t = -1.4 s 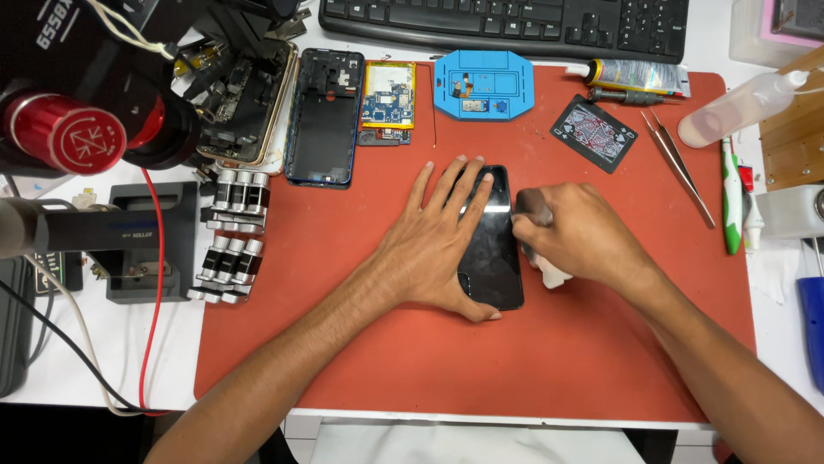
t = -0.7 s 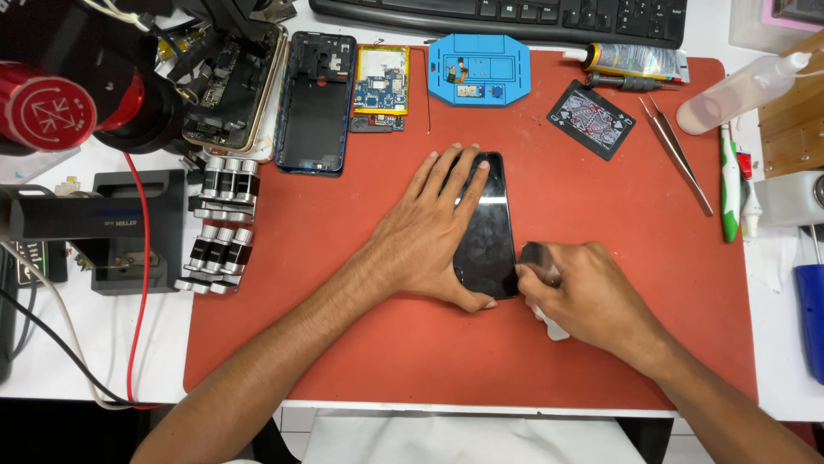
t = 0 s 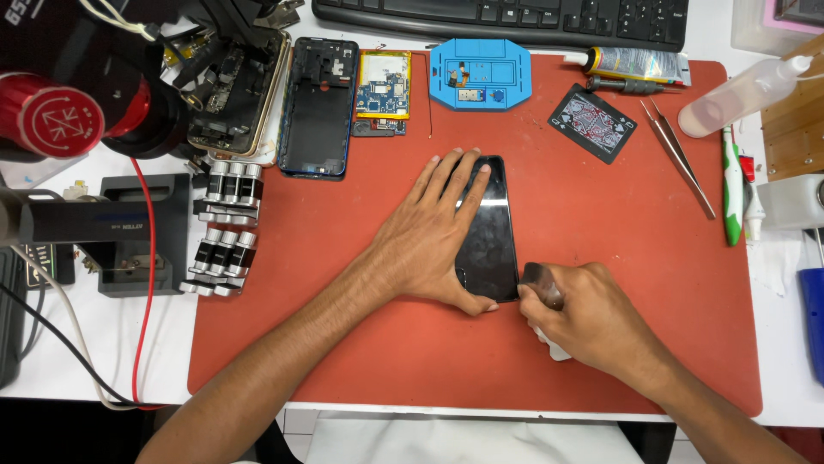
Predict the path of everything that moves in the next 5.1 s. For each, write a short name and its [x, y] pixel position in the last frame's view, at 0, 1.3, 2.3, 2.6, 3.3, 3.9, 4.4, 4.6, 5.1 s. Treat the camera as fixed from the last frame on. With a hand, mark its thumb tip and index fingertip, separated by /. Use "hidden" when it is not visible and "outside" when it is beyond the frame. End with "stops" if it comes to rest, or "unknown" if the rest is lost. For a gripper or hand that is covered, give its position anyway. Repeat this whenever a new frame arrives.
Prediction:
thin flat metal pry tool: [547, 309] [546, 311] [544, 303] [542, 291] [532, 206] [535, 285] [522, 191] [526, 240] [536, 295]
left hand: [493, 307]/[488, 168] [492, 311]/[503, 163] [493, 310]/[501, 158] [491, 317]/[507, 153] [494, 314]/[501, 150] [491, 313]/[507, 158] [495, 315]/[493, 147] stops
right hand: [519, 294]/[539, 319] [519, 293]/[537, 316] [519, 281]/[536, 302] [519, 273]/[531, 287] [498, 201]/[514, 197] [510, 272]/[531, 294] [494, 175]/[514, 180] [510, 222]/[527, 240] [520, 276]/[538, 305]

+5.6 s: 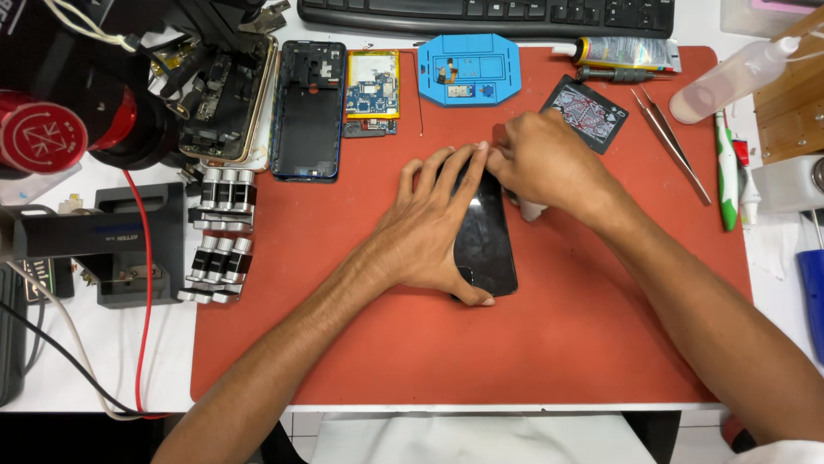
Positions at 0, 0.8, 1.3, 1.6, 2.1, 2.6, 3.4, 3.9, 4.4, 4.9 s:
black smartphone: [482, 226] [483, 226] [481, 224] [478, 224] [480, 225] [492, 221] [489, 208] [476, 207] stops
thin flat metal pry tool: [518, 174] [520, 163] [564, 173] [592, 193] [603, 205] [584, 206] [595, 207] stops
translucent plastic squeeze bottle: [727, 81] [727, 81] [727, 81] [727, 81] [727, 81] [727, 81] [745, 83] [706, 89] [603, 140] [584, 177]
left hand: [495, 310]/[483, 145] [494, 312]/[491, 152] [491, 245]/[494, 159] [438, 278]/[512, 228] [458, 284]/[513, 233] [506, 281]/[513, 204] [529, 245]/[484, 178] [526, 241]/[477, 178] [529, 211]/[510, 136] [593, 145]/[620, 133]
right hand: [487, 159]/[511, 163] [484, 152]/[511, 152] [527, 145]/[524, 172] [547, 175]/[524, 170] [550, 180]/[554, 209] [546, 178]/[566, 179] [700, 81]/outside [682, 89]/[755, 60] [577, 149]/[635, 107] [544, 187]/[578, 136]

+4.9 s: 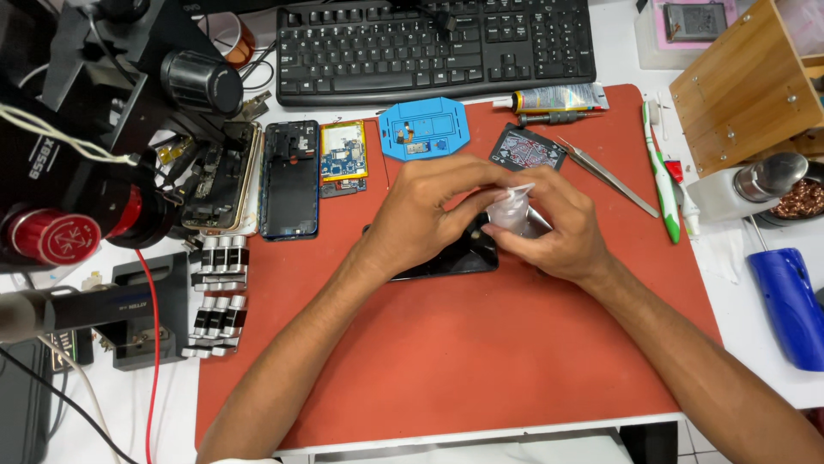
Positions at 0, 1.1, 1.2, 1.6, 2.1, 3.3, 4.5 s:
black smartphone: [431, 249] [430, 248] [425, 250] [420, 241] [420, 242] [419, 244] [417, 236]
translucent plastic squeeze bottle: [510, 214] [542, 216] [541, 218] [537, 224] [537, 225] [541, 229] [545, 237]
left hand: [504, 189]/[520, 179] [482, 284]/[468, 210] [473, 279]/[468, 212] [470, 266]/[453, 211] [473, 265]/[454, 212] [473, 268]/[455, 217] [467, 254]/[446, 205]
right hand: [487, 224]/[506, 179] [527, 233]/[532, 179] [530, 237]/[525, 186] [527, 243]/[511, 202] [529, 245]/[511, 205] [532, 247]/[515, 210] [539, 260]/[516, 219]

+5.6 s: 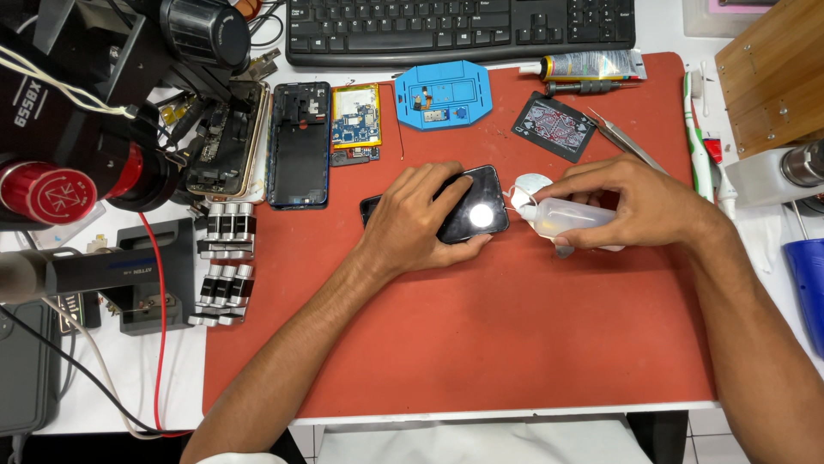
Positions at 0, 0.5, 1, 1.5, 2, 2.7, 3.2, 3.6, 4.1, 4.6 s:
black smartphone: [436, 213] [437, 222] [438, 223] [437, 222] [437, 222] [437, 222] [437, 222] [437, 222] [437, 222] [454, 220]
translucent plastic squeeze bottle: [573, 220] [569, 212] [556, 215] [535, 243] [538, 240] [538, 239] [537, 242] [535, 239] [673, 88] [708, 76]
left hand: [488, 232]/[470, 180] [490, 247]/[478, 193] [494, 249]/[488, 190] [495, 212]/[495, 192] [484, 202]/[494, 198] [483, 202]/[493, 201] [488, 208]/[492, 202] [490, 208]/[494, 203] [484, 209]/[482, 185] [482, 267]/[468, 178]
right hand: [560, 250]/[536, 204] [562, 229]/[542, 183] [549, 230]/[535, 177] [522, 268]/[504, 216] [526, 266]/[512, 212] [527, 265]/[512, 210] [525, 262]/[511, 209] [521, 258]/[509, 206] [655, 98]/[711, 50] [691, 77]/[751, 38]

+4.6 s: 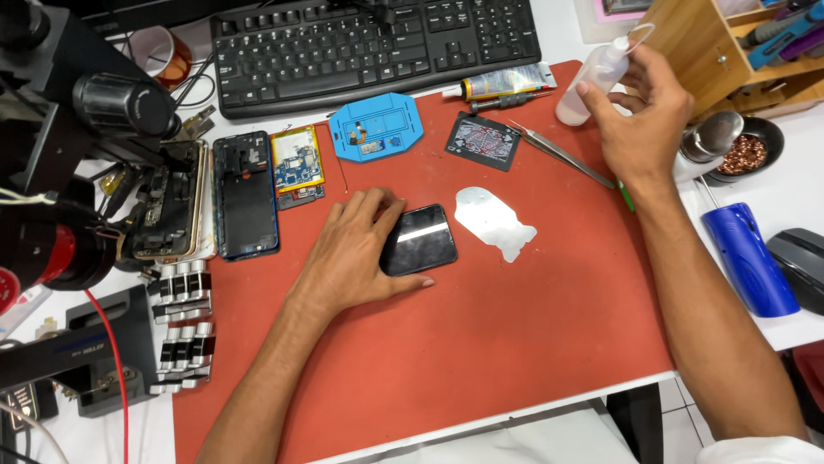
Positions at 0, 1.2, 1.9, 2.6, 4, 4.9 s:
black smartphone: [395, 245] [381, 250] stops
thin flat metal pry tool: [493, 222] [487, 221] [468, 218] [467, 224] [462, 219] [452, 218]
left hand: [431, 284]/[404, 203] [431, 274]/[410, 214] [433, 268]/[405, 226] [432, 268]/[407, 223] [432, 270]/[407, 227] [430, 272]/[407, 231]
right hand: [582, 84]/[621, 45] [481, 235]/[501, 203] [450, 211]/[446, 211] [445, 213]/[453, 222] [444, 210]/[448, 212] [436, 210]/[438, 214]

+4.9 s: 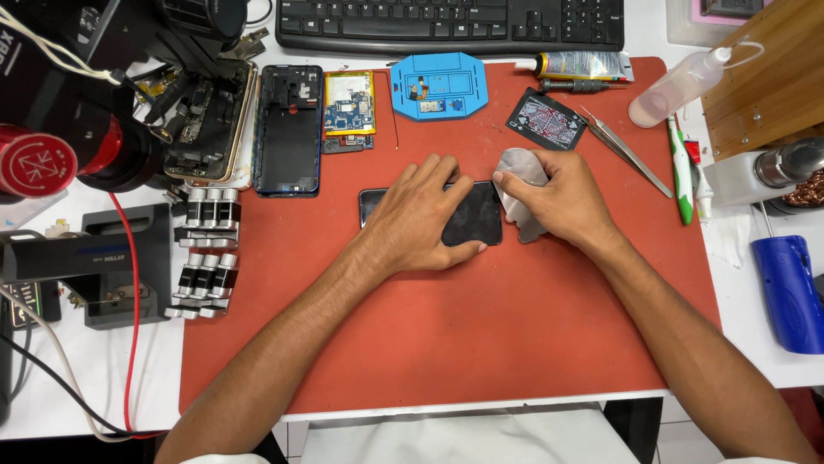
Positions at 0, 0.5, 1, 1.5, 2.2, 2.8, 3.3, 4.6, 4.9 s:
thin flat metal pry tool: [521, 195] [525, 192] [528, 195] [524, 194] [526, 191] [520, 190] [519, 185] [546, 171] [548, 169]
left hand: [478, 247]/[462, 200] [481, 247]/[464, 198] [481, 249]/[466, 199] [482, 249]/[466, 198] [481, 249]/[466, 199] [481, 251]/[469, 196] [482, 249]/[469, 196] [491, 184]/[494, 180] [495, 181]/[501, 182]
right hand: [500, 184]/[501, 189] [503, 179]/[504, 182] [507, 179]/[510, 183] [505, 176]/[506, 184] [503, 173]/[504, 181] [503, 170]/[506, 182] [503, 160]/[504, 169] [520, 144]/[526, 161] [524, 141]/[529, 159]

